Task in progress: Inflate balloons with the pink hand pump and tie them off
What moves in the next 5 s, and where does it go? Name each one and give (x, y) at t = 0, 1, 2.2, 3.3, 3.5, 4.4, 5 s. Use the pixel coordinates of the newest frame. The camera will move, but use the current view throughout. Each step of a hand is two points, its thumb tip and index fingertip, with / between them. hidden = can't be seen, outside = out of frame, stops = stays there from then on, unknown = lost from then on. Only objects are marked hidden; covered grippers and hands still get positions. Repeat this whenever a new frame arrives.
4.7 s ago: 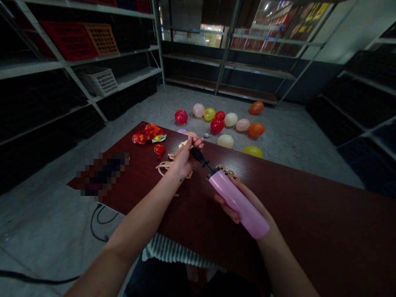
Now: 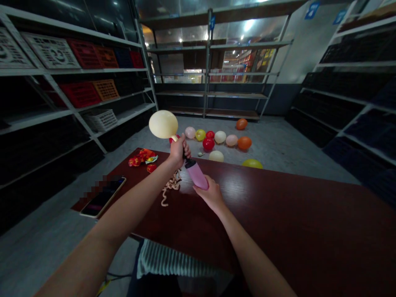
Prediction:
pink hand pump: (196, 174) (203, 172) (188, 177) (193, 174) (188, 178) (205, 172) (188, 179)
pale yellow balloon: (163, 125) (171, 105) (109, 112) (151, 132) (127, 134) (177, 117) (131, 139)
left hand: (184, 131)/(183, 144) (191, 117)/(189, 131) (137, 111)/(140, 128) (171, 135)/(174, 147) (151, 137)/(155, 146) (193, 124)/(193, 141) (152, 137)/(154, 147)

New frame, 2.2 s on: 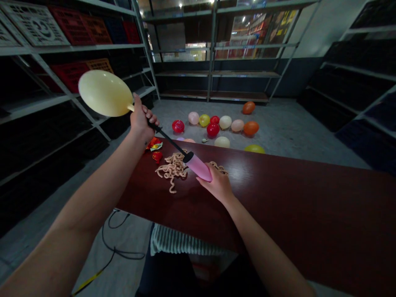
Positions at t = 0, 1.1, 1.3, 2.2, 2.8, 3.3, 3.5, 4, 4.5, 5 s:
pink hand pump: (197, 165) (201, 162) (196, 166) (214, 160) (196, 166) (203, 165) (212, 161) (210, 159) (194, 166) (213, 161)
pale yellow balloon: (106, 93) (155, 117) (128, 120) (184, 97) (134, 125) (95, 49) (169, 64) (185, 102) (100, 103) (179, 65)
left hand: (138, 91)/(143, 112) (176, 120)/(180, 133) (155, 122)/(160, 132) (202, 106)/(202, 126) (156, 123)/(159, 134) (145, 74)/(152, 99) (195, 81)/(195, 103) (200, 111)/(199, 127) (135, 101)/(140, 112) (205, 89)/(203, 111)
right hand: (199, 178)/(203, 165) (202, 175)/(205, 164) (200, 178)/(203, 165) (208, 171)/(213, 162) (199, 177)/(202, 165) (199, 176)/(203, 164) (205, 171)/(209, 166) (204, 170)/(209, 164) (197, 178)/(200, 165) (207, 171)/(212, 167)

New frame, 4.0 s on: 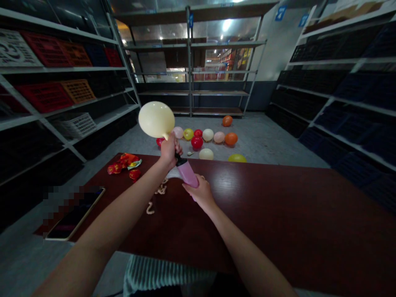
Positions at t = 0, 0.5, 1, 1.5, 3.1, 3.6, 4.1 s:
pink hand pump: (187, 172) (170, 181) (189, 174) (183, 175) (183, 177) (184, 176) (195, 171)
pale yellow balloon: (157, 120) (62, 124) (145, 89) (135, 135) (98, 146) (67, 102) (157, 122)
left hand: (173, 127)/(173, 142) (106, 120)/(110, 132) (173, 109)/(173, 127) (155, 136)/(160, 149) (133, 144)/(136, 151) (113, 110)/(123, 125) (179, 126)/(181, 141)
right hand: (183, 184)/(188, 178) (176, 193)/(178, 180) (186, 185)/(190, 180) (184, 187)/(189, 176) (189, 187)/(192, 175) (186, 186)/(190, 176) (191, 180)/(197, 173)

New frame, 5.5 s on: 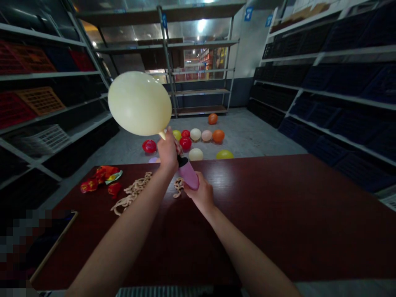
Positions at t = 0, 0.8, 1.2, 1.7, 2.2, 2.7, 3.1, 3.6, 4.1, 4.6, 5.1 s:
pink hand pump: (188, 174) (161, 191) (176, 178) (172, 179) (159, 194) (178, 177) (176, 177) (163, 190) (177, 179) (173, 180) (162, 191)
pale yellow balloon: (140, 104) (6, 165) (53, 80) (108, 146) outside (58, 70) (105, 143) (86, 120) (55, 83) (102, 141) (89, 109)
left hand: (170, 123)/(174, 142) (77, 152)/(76, 164) (127, 113)/(133, 131) (138, 143)/(142, 156) (68, 162)/(66, 174) (135, 110)/(143, 131) (140, 136)/(146, 153) unknown
right hand: (184, 182)/(190, 175) (170, 198)/(172, 185) (177, 188)/(183, 179) (176, 190)/(180, 179) (169, 200)/(171, 188) (177, 189)/(182, 181) (179, 188)/(183, 177) (173, 195)/(173, 186) (177, 190)/(182, 180) (178, 190)/(182, 179) (170, 197)/(171, 187)

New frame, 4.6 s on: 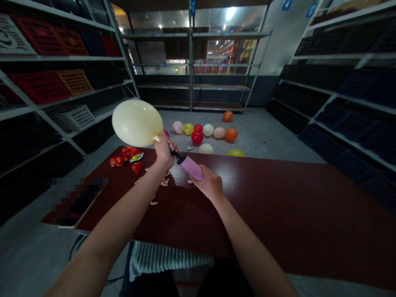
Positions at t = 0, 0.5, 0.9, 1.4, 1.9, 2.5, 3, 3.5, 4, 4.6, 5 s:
pink hand pump: (190, 167) (179, 175) (195, 166) (193, 165) (179, 177) (200, 166) (203, 161) (203, 160) (199, 153) (212, 162) (230, 166)
pale yellow balloon: (137, 123) (135, 93) (131, 52) (153, 123) (62, 138) (136, 54) (142, 132) (91, 138) (127, 133) (118, 135) (126, 133)
right hand: (192, 177)/(197, 168) (185, 181)/(187, 173) (192, 178)/(198, 170) (193, 175)/(198, 168) (186, 183)/(188, 174) (197, 175)/(202, 169) (204, 172)/(209, 162) (213, 166)/(217, 159) (209, 163)/(214, 155) (225, 172)/(228, 162) (247, 172)/(249, 162)

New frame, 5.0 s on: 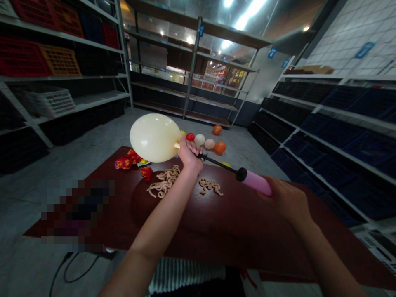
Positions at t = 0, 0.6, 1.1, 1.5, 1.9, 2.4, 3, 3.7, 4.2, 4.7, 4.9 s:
pink hand pump: (254, 181) (209, 161) (228, 174) (239, 179) (216, 163) (234, 175) (228, 169) (228, 171) (239, 176) (215, 164) (225, 172)
pale yellow balloon: (156, 138) (141, 140) (129, 128) (161, 140) (137, 137) (138, 126) (143, 124) (134, 125) (140, 128) (143, 137) (142, 119)
left hand: (178, 130)/(188, 148) (168, 128)/(179, 144) (162, 124)/(172, 141) (186, 134)/(194, 149) (179, 130)/(188, 146) (171, 125)/(178, 142) (183, 130)/(194, 148) (173, 127)/(182, 144) (178, 128)/(187, 145) stops
right hand: (260, 186)/(261, 177) (214, 170)/(221, 161) (231, 181)/(234, 172) (242, 187)/(244, 177) (219, 173)/(225, 164) (237, 182)/(239, 172) (231, 176)/(234, 168) (233, 177)/(234, 170) (242, 184)/(242, 174) (219, 172)/(222, 164) (227, 179)/(229, 172)

